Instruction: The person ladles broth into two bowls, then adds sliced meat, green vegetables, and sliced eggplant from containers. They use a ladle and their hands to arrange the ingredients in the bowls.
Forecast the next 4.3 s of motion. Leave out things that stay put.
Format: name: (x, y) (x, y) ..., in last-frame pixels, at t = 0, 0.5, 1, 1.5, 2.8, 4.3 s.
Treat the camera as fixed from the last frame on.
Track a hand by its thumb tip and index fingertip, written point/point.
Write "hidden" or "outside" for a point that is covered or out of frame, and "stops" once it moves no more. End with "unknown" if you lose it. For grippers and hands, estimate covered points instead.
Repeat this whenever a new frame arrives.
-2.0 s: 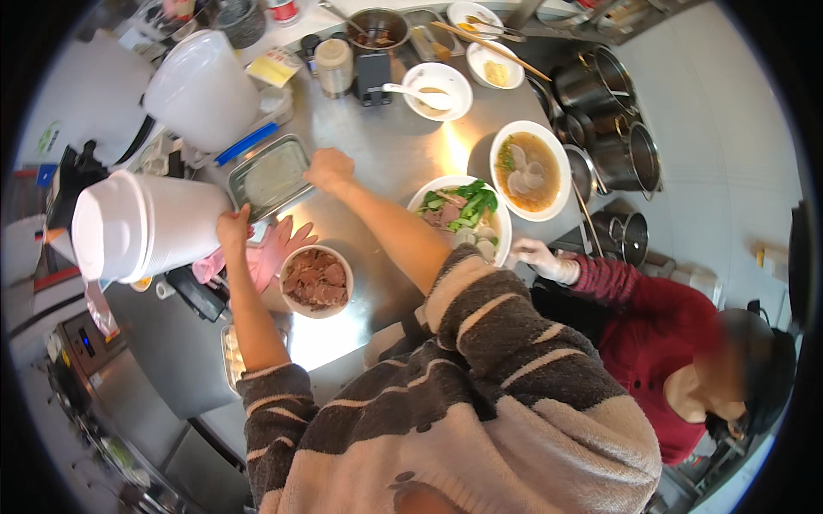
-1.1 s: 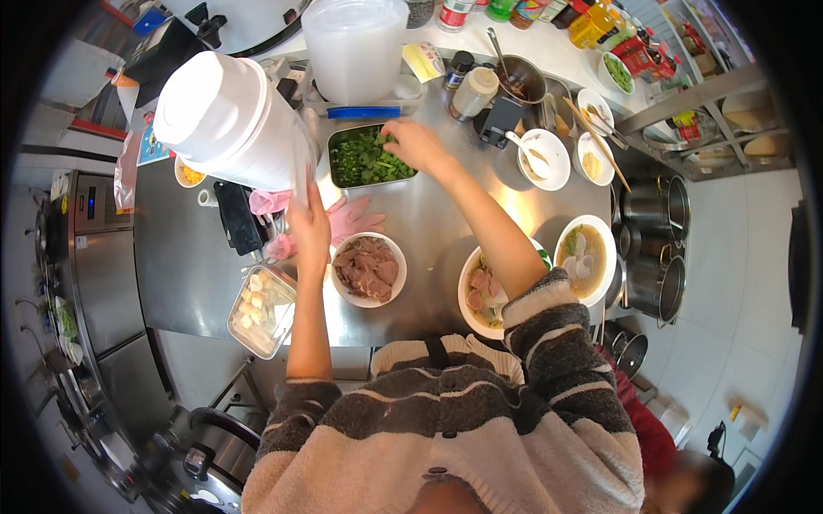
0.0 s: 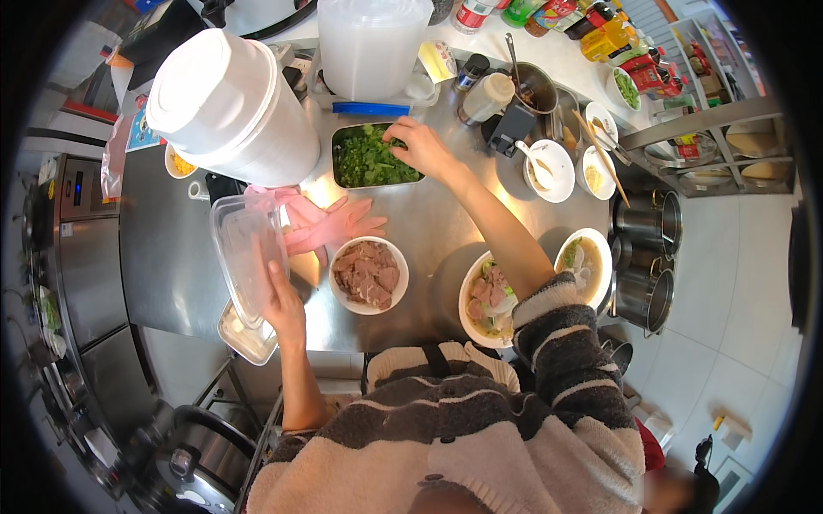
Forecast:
clear plastic lid: (249, 257) (222, 269) (287, 272) (309, 289) (255, 348) (235, 349)
bunch of chopped green herbs: (391, 139) (438, 142) (539, 285) (525, 293) stops
pinch of chopped green herbs: hidden hidden hidden hidden (351, 158) (390, 142)
left hand: (272, 261)/(253, 233) (258, 272)/(239, 242) (316, 289)/(295, 246) (338, 304)/(316, 261) (276, 346)/(256, 322) (268, 350)/(245, 323)
right hand: (395, 149)/(389, 140) (452, 159)/(451, 143) (543, 302)/(546, 287) (541, 303)/(540, 289) (349, 173)/(348, 143) (394, 150)/(388, 144)

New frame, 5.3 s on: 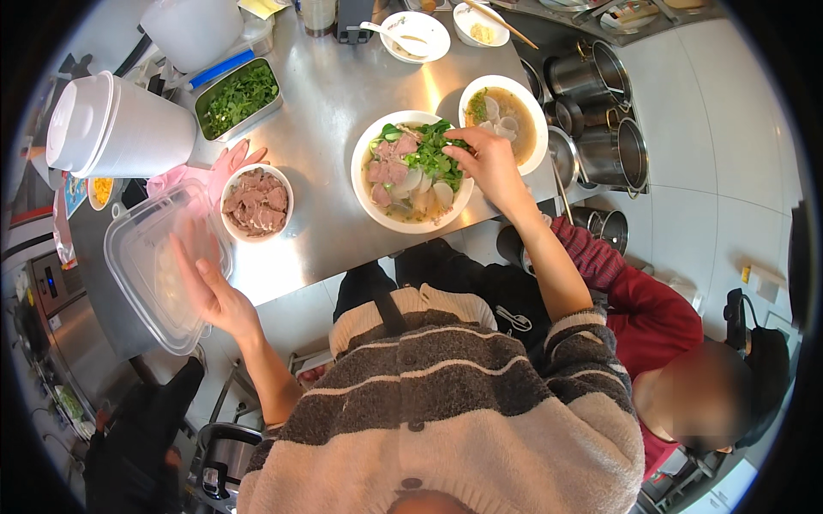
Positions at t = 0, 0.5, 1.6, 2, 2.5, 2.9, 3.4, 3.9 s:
clear plastic lid: (165, 266) (166, 256) (168, 254) (166, 261) (147, 303) (188, 282) (175, 284) (308, 182)
metal tray of chopped herbs: (238, 99) (238, 99) (238, 99) (238, 99) (238, 99) (236, 99) (262, 106) (262, 109)
left hand: (196, 261)/(173, 233) (200, 251)/(177, 223) (196, 249)/(174, 222) (179, 252)/(161, 230) (155, 311)/(147, 307) (186, 300)/(175, 311) (172, 312)/(166, 308) (283, 217)/(273, 201)
right hand: (449, 151)/(447, 136) (458, 162)/(458, 150) (446, 172)/(431, 154) (436, 171)/(427, 146) (413, 146)/(404, 138) (242, 117)/(245, 113) (271, 137)/(274, 129) (285, 100)/(260, 99)

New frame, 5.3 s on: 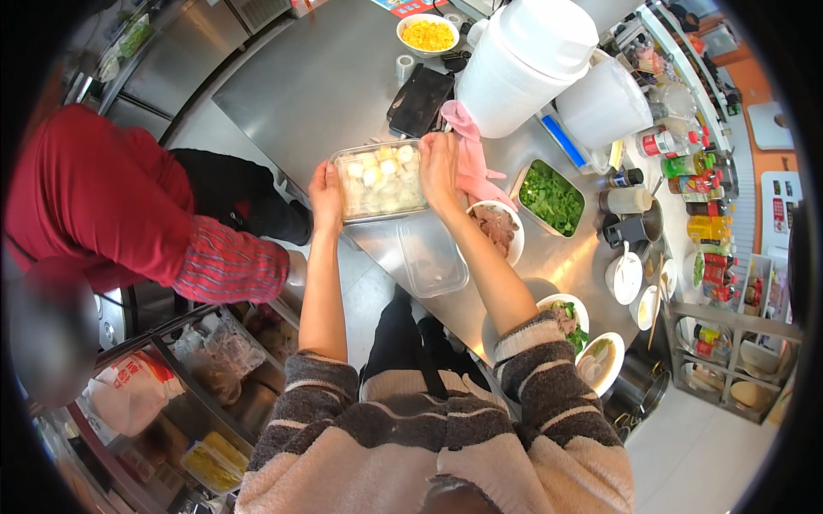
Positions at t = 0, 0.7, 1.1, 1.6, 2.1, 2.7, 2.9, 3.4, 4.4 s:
metal tray of tofu and sliced vegetables: (381, 180) (379, 180) (365, 182) (524, 291) (568, 433) (577, 424) (580, 420) (582, 413) (594, 413)
clear plastic lid: (381, 177) (464, 238) (466, 159) (531, 209) hidden hidden hidden hidden hidden
handful of pale green vegetable slices: hidden hidden hidden hidden (582, 426) (588, 420) (595, 422) (556, 404) hidden
left hand: (330, 164)/(336, 158) (330, 166)/(328, 179) (319, 199)/(321, 188) (463, 319)/(467, 270) (540, 433)/(549, 413) (559, 423)/(565, 406) (561, 420)/(567, 403) (562, 415)/(570, 399) (578, 420)/(582, 404)
right hand: (418, 143)/(425, 141) (502, 245)/(516, 242) (447, 188)/(453, 173) (539, 319)/(578, 282) (569, 435)/(582, 428) (582, 424)/(590, 418) (590, 424)/(596, 419) (557, 404)/(561, 401) (496, 421)/(499, 418)

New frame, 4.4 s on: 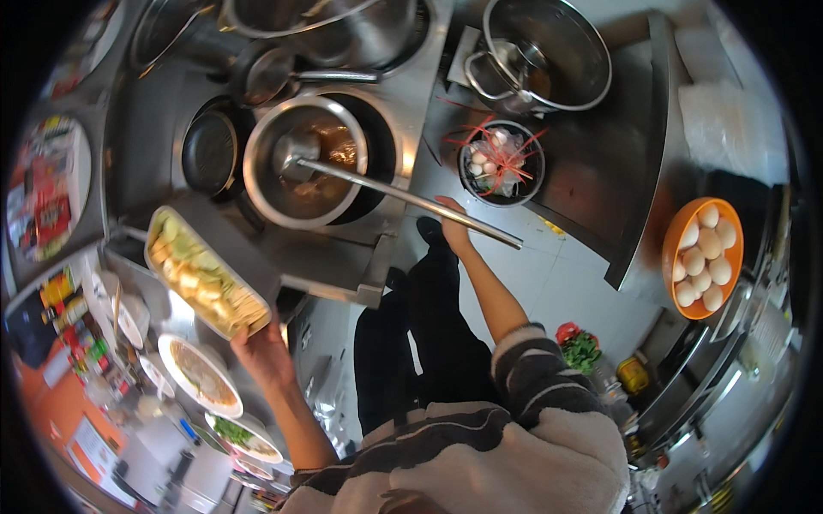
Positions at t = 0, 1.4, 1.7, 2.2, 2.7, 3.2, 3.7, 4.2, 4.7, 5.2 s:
metal tray of tofu and sliced vegetables: (210, 271) (291, 211) (269, 253) (249, 286) (245, 288) (253, 307) (242, 312) (235, 290) (233, 287) (228, 286)
handful of fried tofu puffs: hidden (245, 231) (239, 263) (228, 299) (219, 296) (312, 189) (240, 263) hidden hidden hidden
bunch of tofu skin strips: hidden hidden hidden hidden hidden hidden (280, 335) (276, 319) (253, 317) (208, 313)
left hand: (239, 327)/(230, 298) (310, 287)/(275, 250) (293, 319)/(259, 287) (279, 342)/(249, 315) (275, 342)/(248, 317) (281, 360)/(255, 339) (274, 365)/(250, 342) (273, 346)/(246, 322) (269, 338)/(246, 313) (263, 336)/(242, 312)
right hand: (438, 207)/(435, 198) (292, 261)/(239, 222) (274, 278)/(233, 262) (246, 316)/(224, 301) (224, 308)/(214, 299) (308, 185)/(305, 178) (241, 229)/(235, 224) (280, 323)/(267, 316) (262, 316)/(246, 306) (213, 327)/(207, 311)

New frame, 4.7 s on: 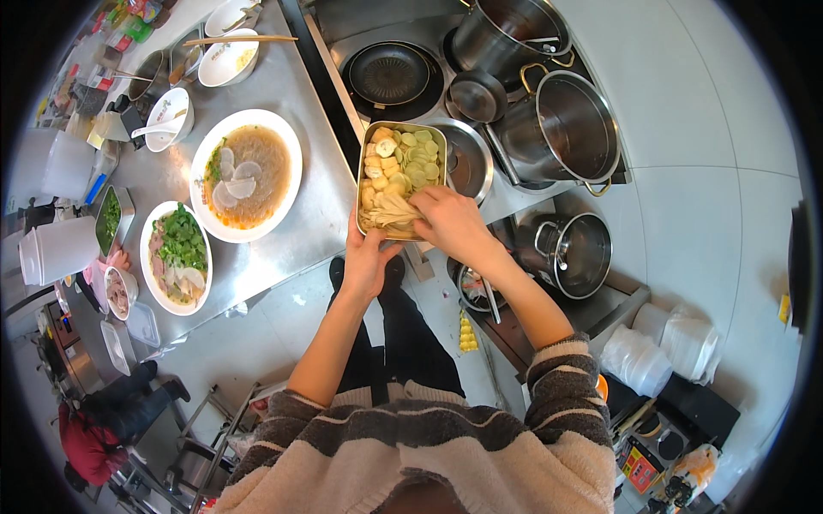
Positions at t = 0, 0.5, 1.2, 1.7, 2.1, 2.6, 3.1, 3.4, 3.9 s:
metal tray of tofu and sliced vegetables: (400, 181) (397, 176) (369, 182) (371, 181) (393, 177) (398, 180) (379, 176) (359, 178) (383, 183)
bunch of tofu skin strips: (396, 211) (408, 180) (435, 180) (424, 185) stops
small bunch of tofu skin strips: hidden hidden hidden hidden (378, 216) (389, 211) (435, 164) (433, 183) hidden
left hand: (383, 231)/(367, 197) (380, 225)/(367, 194) (355, 232)/(345, 205) (355, 232)/(344, 202) (374, 230)/(358, 196) (377, 233)/(360, 197) (361, 224)/(348, 194) (345, 229)/(331, 198) (365, 235)/(349, 200)
right hand: (419, 221)/(417, 206) (422, 196)/(421, 183) (445, 185)/(450, 181) (457, 167)/(460, 161) (392, 226)/(393, 216) (399, 211)/(402, 207) (453, 173)/(452, 165) (441, 184)/(439, 177) (410, 189)/(409, 154)

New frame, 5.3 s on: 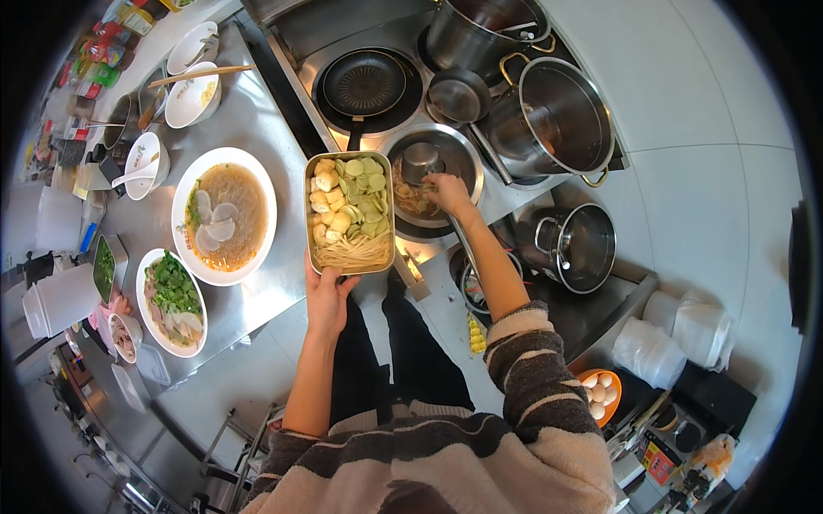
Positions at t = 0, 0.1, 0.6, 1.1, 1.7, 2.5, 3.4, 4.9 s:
metal tray of tofu and sliced vegetables: (350, 213) (350, 215) (343, 234) (156, 398) (156, 441) (135, 409) (138, 414) (139, 418)
clear plastic lid: hidden hidden hidden (85, 382) (96, 354) (110, 443) (127, 446) (129, 448)
left hand: (337, 267)/(323, 235) (336, 269)/(322, 236) (322, 306)/(307, 266) (187, 436)/(181, 416) (175, 459)/(170, 453) (139, 435)/(138, 418) (140, 435)/(146, 418) (145, 444)/(151, 428)
right hand: (428, 190)/(425, 179) (429, 188)/(428, 179) (447, 141)/(457, 148) (174, 291)/(174, 292) (120, 334)/(113, 329) (104, 402)/(105, 389) (114, 404)/(115, 392) (125, 409)/(126, 387)

